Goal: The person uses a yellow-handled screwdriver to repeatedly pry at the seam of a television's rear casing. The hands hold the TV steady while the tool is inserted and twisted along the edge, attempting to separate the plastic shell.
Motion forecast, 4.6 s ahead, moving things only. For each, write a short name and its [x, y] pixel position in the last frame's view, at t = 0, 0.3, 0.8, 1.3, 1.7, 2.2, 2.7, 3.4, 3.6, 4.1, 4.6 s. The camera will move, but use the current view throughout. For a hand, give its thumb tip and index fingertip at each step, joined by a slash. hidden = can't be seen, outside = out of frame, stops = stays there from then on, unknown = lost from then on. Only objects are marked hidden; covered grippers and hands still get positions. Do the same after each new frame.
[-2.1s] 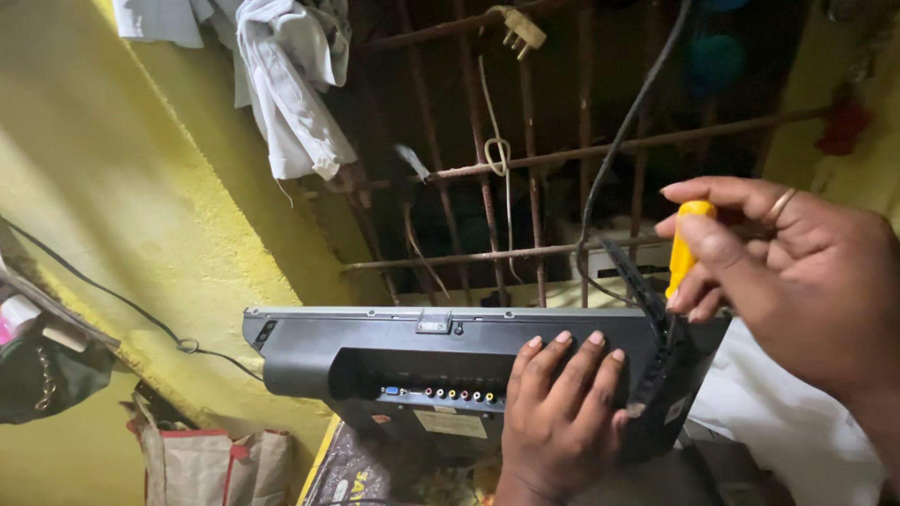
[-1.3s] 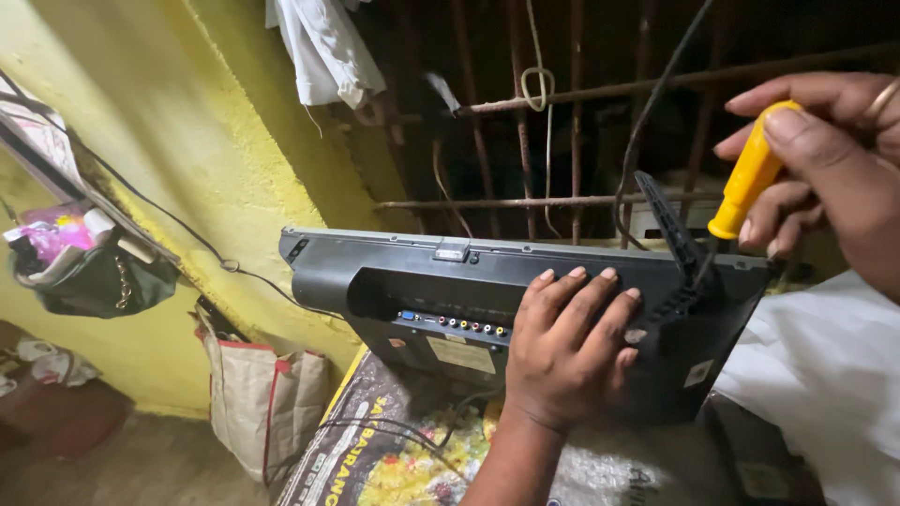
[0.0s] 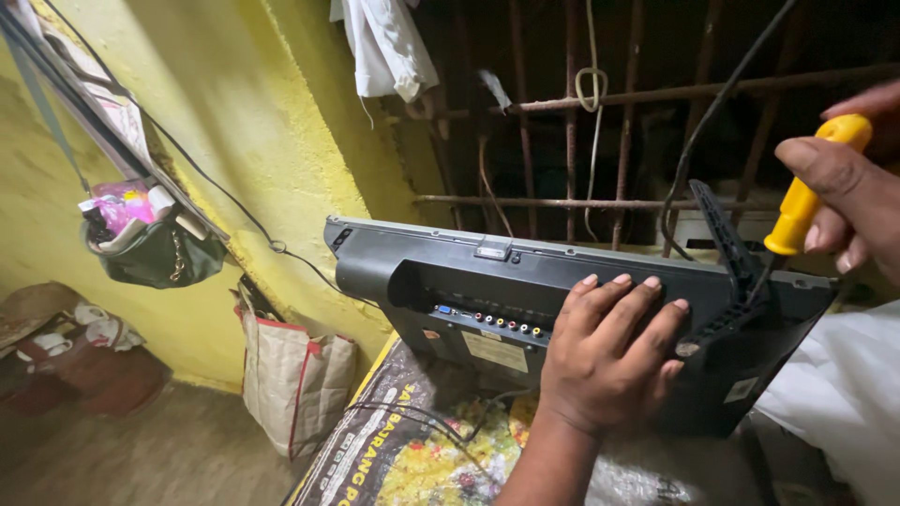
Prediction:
right hand: [814, 160]/[836, 126] [824, 119]/[790, 117] [792, 160]/[800, 195] [805, 151]/[815, 129] [824, 145]/[815, 126] [816, 151]/[841, 122] [816, 143]/[822, 125] [809, 151]/[793, 135] [807, 156]/[841, 131] [816, 144]/[816, 128] [860, 134]/[817, 123]

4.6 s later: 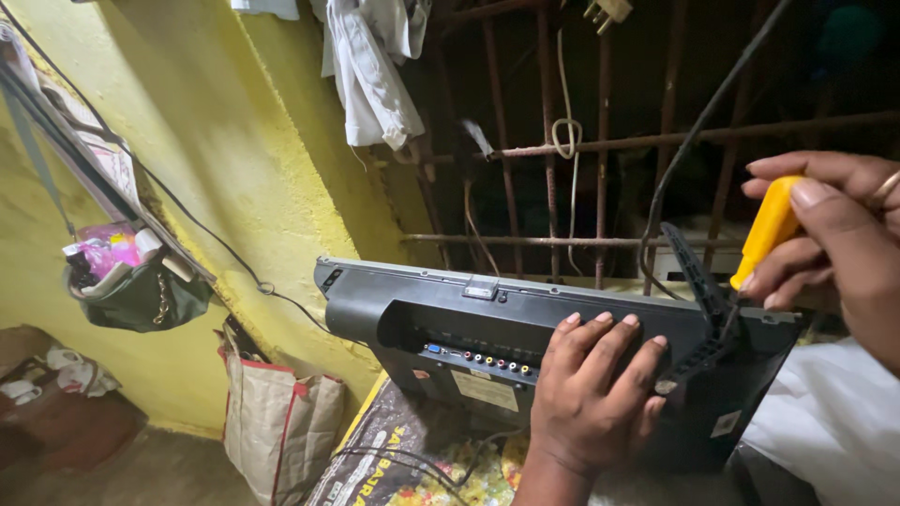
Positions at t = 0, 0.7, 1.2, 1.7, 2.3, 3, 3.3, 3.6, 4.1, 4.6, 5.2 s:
yellow-handled screwdriver: [754, 254] [741, 258] [764, 255] [759, 259] [765, 259] [764, 264] [763, 262] [768, 266] [759, 258] [772, 265] [771, 275]
right hand: [799, 180]/[764, 168] [773, 184]/[740, 171] [749, 196]/[785, 162] [758, 194]/[809, 166] [775, 193]/[825, 167] [766, 201]/[815, 173] [800, 185]/[780, 171] [776, 198]/[799, 189] [788, 193]/[775, 170] [777, 197]/[790, 182] [766, 220]/[821, 190]

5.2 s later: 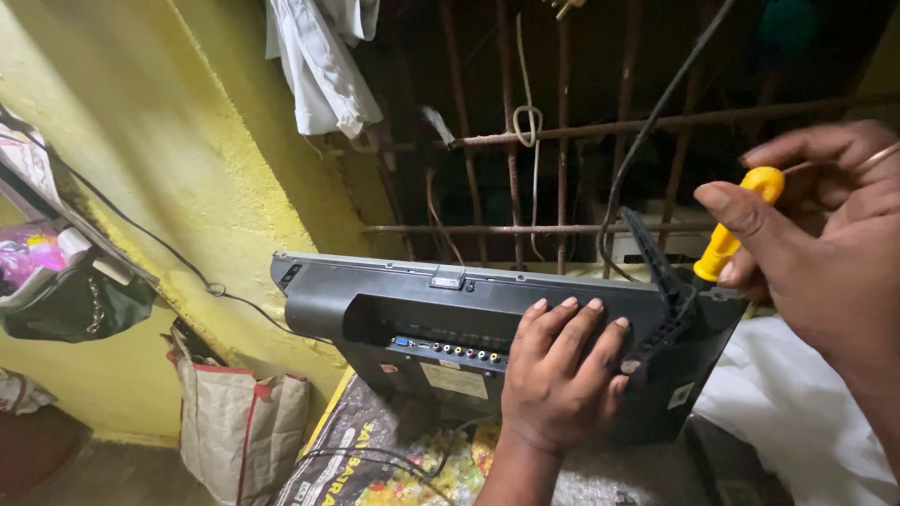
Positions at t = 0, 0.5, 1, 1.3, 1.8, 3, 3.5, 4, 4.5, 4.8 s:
yellow-handled screwdriver: [721, 249] [714, 243] [715, 242] [712, 246] [715, 239] [713, 242] [710, 241] [717, 249] [713, 250] [704, 241]
right hand: [716, 198]/[763, 169] [738, 181]/[735, 164] [744, 182]/[720, 167] [724, 181]/[724, 166] [748, 180]/[713, 163] [703, 181]/[743, 168] [730, 177]/[714, 162] [709, 189]/[714, 180] [712, 187]/[744, 183] [730, 189]/[711, 161]

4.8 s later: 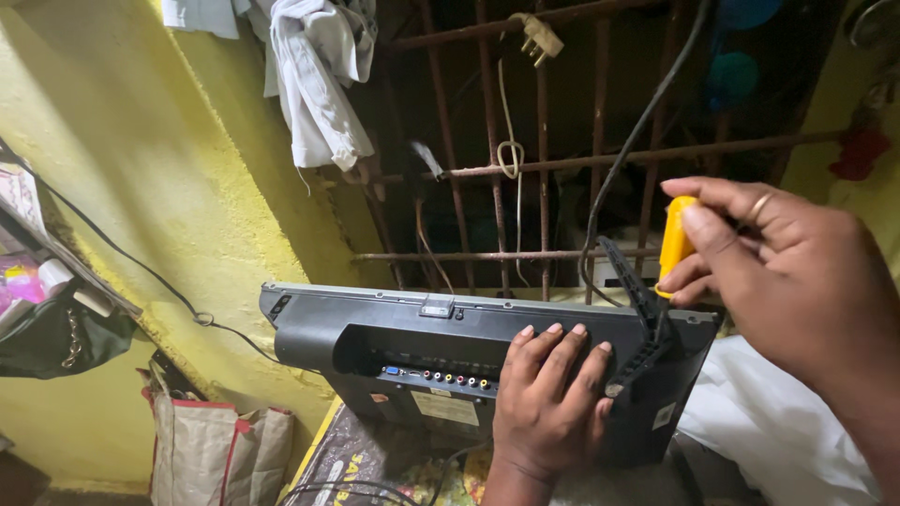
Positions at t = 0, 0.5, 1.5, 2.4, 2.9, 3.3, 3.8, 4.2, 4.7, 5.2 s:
yellow-handled screwdriver: [669, 267] [688, 269] [681, 270] [684, 271] [678, 261] [677, 270] [675, 273] [668, 267] [681, 271] [671, 274]
right hand: [690, 220]/[672, 195] [678, 219]/[699, 195] [701, 216]/[681, 194] [681, 225]/[696, 207] [686, 217]/[687, 195] [668, 227]/[676, 196] [675, 231]/[692, 208] [676, 222]/[671, 199] [665, 229]/[680, 199] [675, 244]/[681, 216]

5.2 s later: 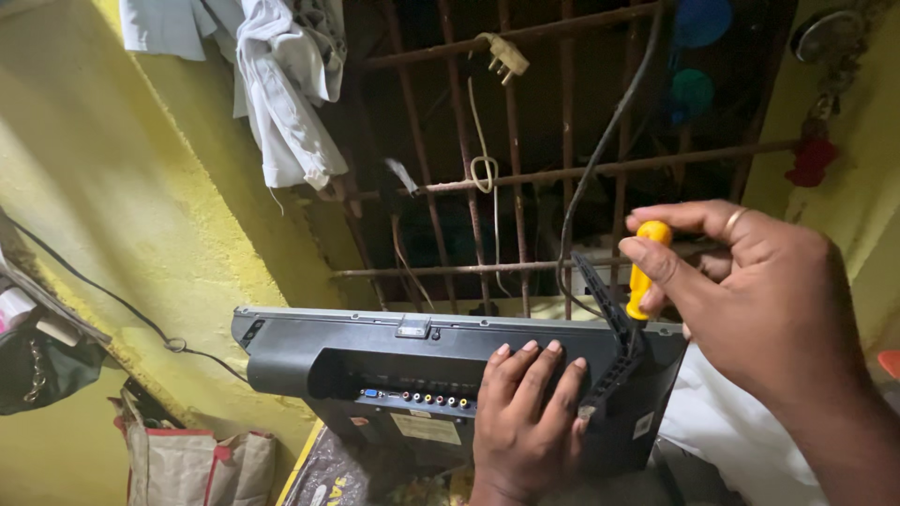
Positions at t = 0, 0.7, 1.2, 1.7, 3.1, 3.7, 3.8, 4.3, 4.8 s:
right hand: [644, 257]/[648, 229] [642, 245]/[649, 222] [652, 228]/[630, 217] [613, 243]/[637, 210] [634, 236]/[665, 208] [632, 230]/[646, 217] [629, 230]/[662, 220] [664, 220]/[647, 203] [663, 220]/[656, 206]

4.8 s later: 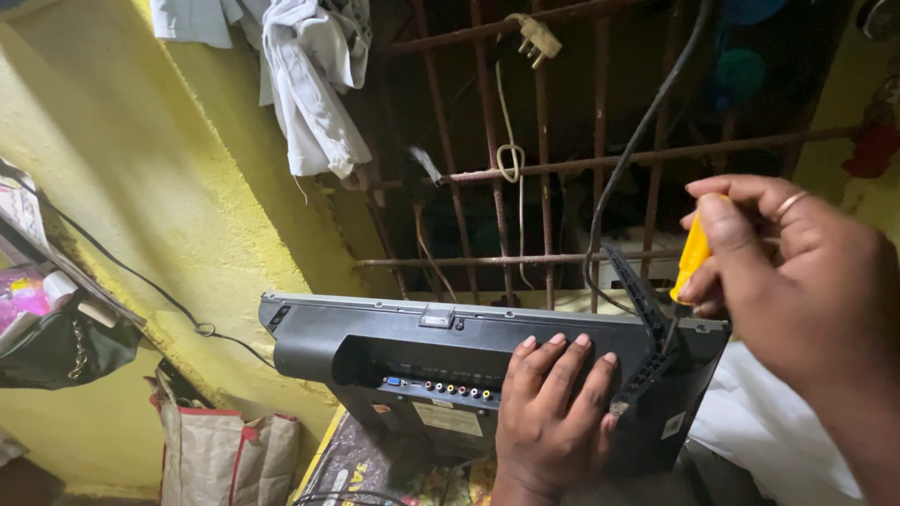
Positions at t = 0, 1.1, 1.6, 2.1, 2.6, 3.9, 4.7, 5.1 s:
yellow-handled screwdriver: [690, 268] [691, 276] [676, 270] [677, 273] [678, 274] [675, 265] [665, 267] [680, 268]
right hand: [707, 210]/[699, 195] [678, 228]/[715, 202] [693, 226]/[672, 189] [663, 240]/[689, 192] [667, 219]/[693, 196] [682, 206]/[687, 188] [665, 219]/[666, 194] [662, 224]/[677, 200]

